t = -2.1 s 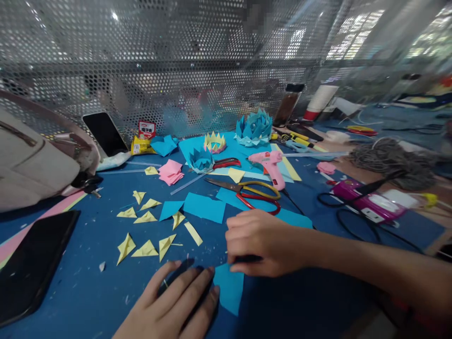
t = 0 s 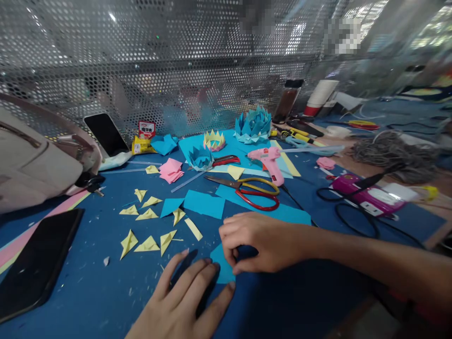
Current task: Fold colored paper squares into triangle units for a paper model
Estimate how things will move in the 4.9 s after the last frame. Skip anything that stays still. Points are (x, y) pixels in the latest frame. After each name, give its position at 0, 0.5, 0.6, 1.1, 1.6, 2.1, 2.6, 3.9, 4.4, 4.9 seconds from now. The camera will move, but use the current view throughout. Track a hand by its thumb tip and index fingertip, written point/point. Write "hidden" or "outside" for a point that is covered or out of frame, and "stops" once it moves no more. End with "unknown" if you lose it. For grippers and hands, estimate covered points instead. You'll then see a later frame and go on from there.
left hand: (228, 337)/(234, 285) (222, 314)/(236, 283) (221, 310)/(236, 282) (222, 308)/(234, 283) (221, 305)/(235, 280) (219, 310)/(236, 286) (219, 300)/(234, 279) stops
right hand: (234, 272)/(237, 269) (235, 268)/(238, 267) (234, 268)/(237, 268) (235, 270)/(236, 268) (235, 266)/(237, 269) (233, 267)/(233, 268) (230, 269)/(227, 266) (231, 266)/(234, 268) (230, 270)/(229, 270) (228, 274)/(227, 270)

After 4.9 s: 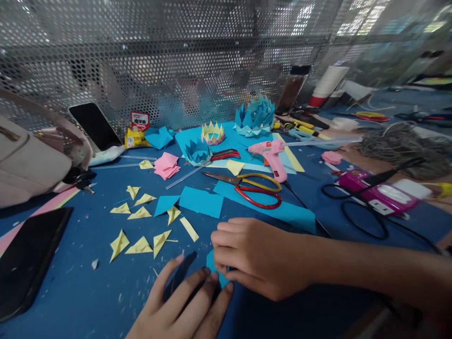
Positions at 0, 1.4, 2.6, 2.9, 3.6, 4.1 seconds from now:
left hand: (214, 311)/(230, 286) (216, 319)/(233, 288) (217, 324)/(233, 287) outside/(230, 292) (213, 330)/(222, 295) (216, 331)/(219, 292)
right hand: (225, 280)/(224, 275) (222, 272)/(227, 268) (241, 275)/(231, 271) (237, 283)/(230, 268) (225, 262)/(219, 252) (223, 255)/(220, 254)

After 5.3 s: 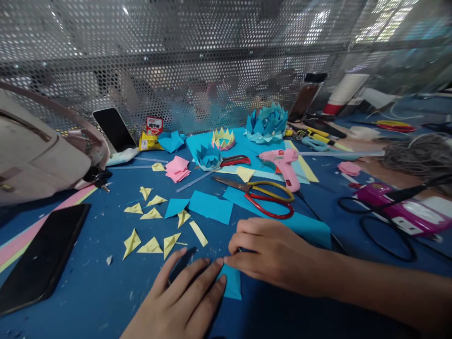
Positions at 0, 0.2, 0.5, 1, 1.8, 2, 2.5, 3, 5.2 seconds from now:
blue folding paper: (231, 281) (231, 280) (232, 281) (234, 278) (228, 302) (224, 299) (223, 294) (223, 294) (223, 287)
left hand: (219, 317)/(228, 279) (217, 319)/(228, 280) (224, 334)/(228, 280) outside/(233, 285) (216, 282)/(226, 285) (213, 267)/(218, 270) (215, 264)/(225, 273) (213, 265)/(225, 272) unknown
right hand: (233, 263)/(230, 265) (235, 267)/(230, 267) (232, 266)/(230, 264) (224, 257)/(229, 260) (242, 313)/(234, 293) (241, 309)/(232, 293) (237, 291)/(230, 282) (235, 289)/(226, 279) (231, 276)/(230, 272)

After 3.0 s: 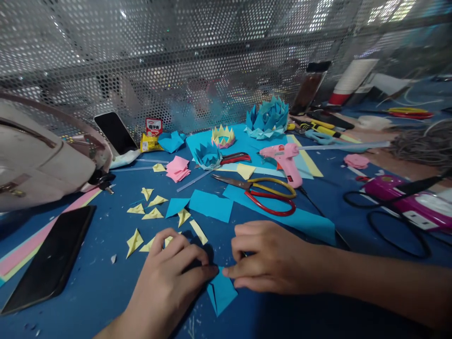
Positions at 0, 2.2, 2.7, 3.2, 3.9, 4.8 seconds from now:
blue folding paper: (221, 291) (222, 285) (220, 290) (223, 290) (222, 296) (231, 295)
right hand: (234, 287)/(225, 277) (229, 274)/(228, 270) (230, 277)/(222, 270) (231, 283)/(220, 273) (236, 302)/(232, 283) (238, 293)/(232, 279)

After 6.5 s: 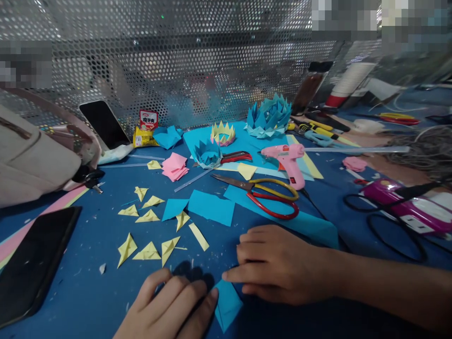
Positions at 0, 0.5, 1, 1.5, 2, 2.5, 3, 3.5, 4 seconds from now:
blue folding paper: (227, 304) (229, 306) (230, 312) (232, 315) (240, 312) (241, 312) (239, 310) (239, 316) (236, 329)
right hand: (243, 293)/(225, 279) (242, 296)/(224, 283) (245, 282)/(245, 285) (243, 290)/(238, 287) (237, 297)/(241, 289) (233, 295)/(238, 290) (235, 296)/(234, 288) (243, 305)/(241, 293) (243, 309)/(237, 306)

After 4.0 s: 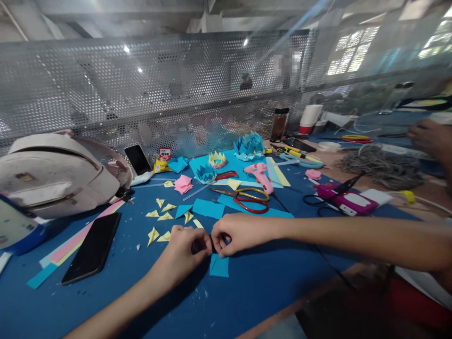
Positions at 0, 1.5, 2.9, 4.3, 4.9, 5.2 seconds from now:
blue folding paper: (220, 265) (210, 245) (210, 244) stops
right hand: (224, 255)/(221, 255) (215, 242)/(212, 247) (217, 240)/(218, 241) (211, 242)/(208, 237) stops

